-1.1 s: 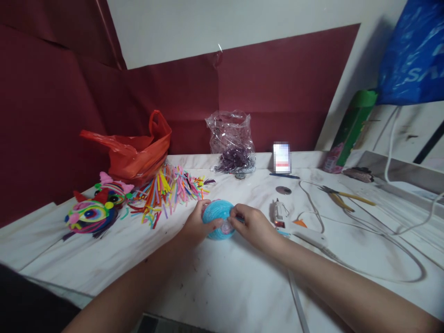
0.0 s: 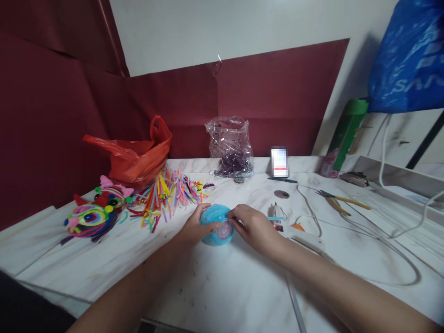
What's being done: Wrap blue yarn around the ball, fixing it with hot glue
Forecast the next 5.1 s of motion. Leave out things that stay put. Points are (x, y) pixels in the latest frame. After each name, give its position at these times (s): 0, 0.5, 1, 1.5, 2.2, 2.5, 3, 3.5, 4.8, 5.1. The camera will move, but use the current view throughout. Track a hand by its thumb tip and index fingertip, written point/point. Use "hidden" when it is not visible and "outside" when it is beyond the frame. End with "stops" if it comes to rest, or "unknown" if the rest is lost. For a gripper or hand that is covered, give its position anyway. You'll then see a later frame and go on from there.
ball wrapped in blue yarn: (217, 225) (210, 214) (211, 213) (212, 204) (225, 210) stops
left hand: (223, 225)/(213, 207) (214, 218)/(203, 198) (214, 221)/(201, 197) (209, 197)/(205, 194) (225, 208)/(216, 197) (228, 212)/(218, 199) stops
right hand: (233, 220)/(229, 223) (264, 188)/(268, 195) (285, 187)/(284, 191) unknown

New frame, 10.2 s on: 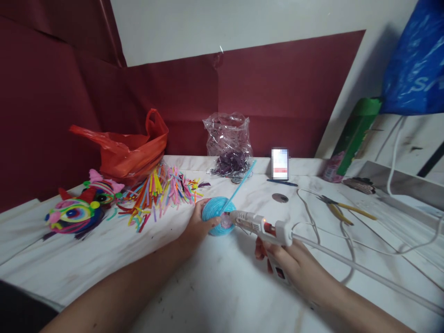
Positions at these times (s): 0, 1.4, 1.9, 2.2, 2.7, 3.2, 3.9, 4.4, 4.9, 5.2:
ball wrapped in blue yarn: (218, 216) (217, 215) (217, 215) (216, 214) (217, 214) (218, 216) (217, 215) (215, 210) (225, 220) (228, 226)
white hot glue gun: (268, 228) (270, 226) (270, 226) (271, 225) (271, 226) (266, 231) (268, 228) (268, 217) (265, 225) (267, 216)
left hand: (221, 217)/(212, 201) (214, 214)/(209, 201) (215, 215)/(210, 202) (213, 213)/(208, 200) (215, 214)/(209, 201) (220, 217)/(211, 202) (219, 215)/(209, 201) (214, 208)/(206, 198) (223, 218)/(216, 205) (232, 231)/(221, 207)
right hand: (264, 240)/(260, 258) (265, 236)/(260, 254) (266, 237)/(260, 254) (267, 235)/(263, 254) (267, 237)/(262, 256) (264, 240)/(259, 258) (265, 241)/(261, 257) (276, 231)/(276, 232) (276, 237)/(278, 234) (255, 226)/(247, 218)

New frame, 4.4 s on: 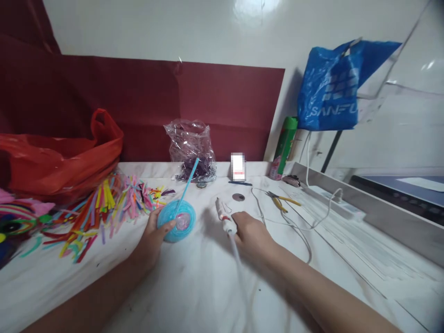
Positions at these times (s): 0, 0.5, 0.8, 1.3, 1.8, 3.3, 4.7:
ball wrapped in blue yarn: (176, 220) (186, 229) (188, 235) (190, 235) (191, 235) (193, 233) (193, 237)
left hand: (175, 219)/(167, 208) (184, 228)/(178, 215) (192, 240)/(182, 217) (193, 240)/(182, 216) (195, 240)/(185, 215) (199, 244)/(182, 214) (198, 241)/(187, 217)
right hand: (232, 230)/(233, 231) (234, 236)/(236, 233) (212, 230)/(204, 224) (208, 236)/(208, 243) (207, 237)/(208, 242) stops

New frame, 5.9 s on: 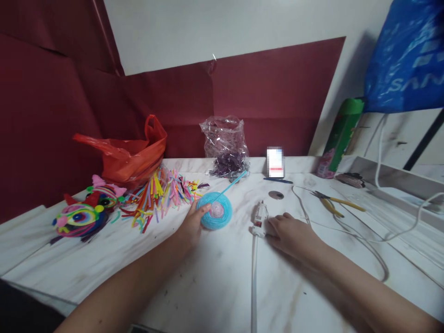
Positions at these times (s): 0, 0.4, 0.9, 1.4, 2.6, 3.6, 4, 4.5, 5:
ball wrapped in blue yarn: (214, 211) (221, 216) (229, 222) (232, 224) (233, 227) (231, 225) (232, 224) (231, 224) (227, 225)
left hand: (210, 204)/(208, 200) (219, 212)/(215, 204) (232, 229)/(219, 205) (237, 231)/(222, 207) (239, 235)/(223, 207) (237, 233)/(223, 207) (237, 232)/(224, 206) (237, 231)/(223, 206) (233, 232)/(219, 207)
right hand: (273, 234)/(272, 233) (258, 228)/(249, 225) (250, 232)/(246, 234) (248, 230)/(247, 236) (248, 233)/(247, 238) (248, 237)/(245, 232) (250, 239)/(245, 231) (253, 233)/(248, 230) (249, 234)/(244, 233)

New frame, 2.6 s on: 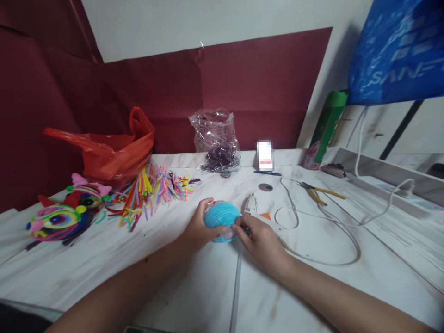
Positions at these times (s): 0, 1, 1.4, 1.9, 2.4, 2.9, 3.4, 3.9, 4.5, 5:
ball wrapped in blue yarn: (223, 221) (220, 219) (221, 218) (221, 218) (217, 220) (219, 219) (221, 219) (221, 221) (206, 206) (204, 206)
left hand: (228, 229)/(213, 202) (226, 227)/(213, 202) (227, 226)/(213, 201) (226, 225)/(213, 201) (222, 226)/(209, 202) (225, 227)/(211, 201) (227, 227)/(213, 202) (225, 224)/(214, 203) (202, 201)/(199, 195) (204, 203)/(197, 195)
right hand: (237, 226)/(236, 231) (237, 230)/(234, 225) (239, 232)/(235, 224) (242, 226)/(237, 223) (238, 227)/(233, 226) (240, 226)/(235, 227) (239, 226)/(236, 229) (241, 221)/(236, 223) (262, 227)/(262, 224) (254, 214)/(246, 221)

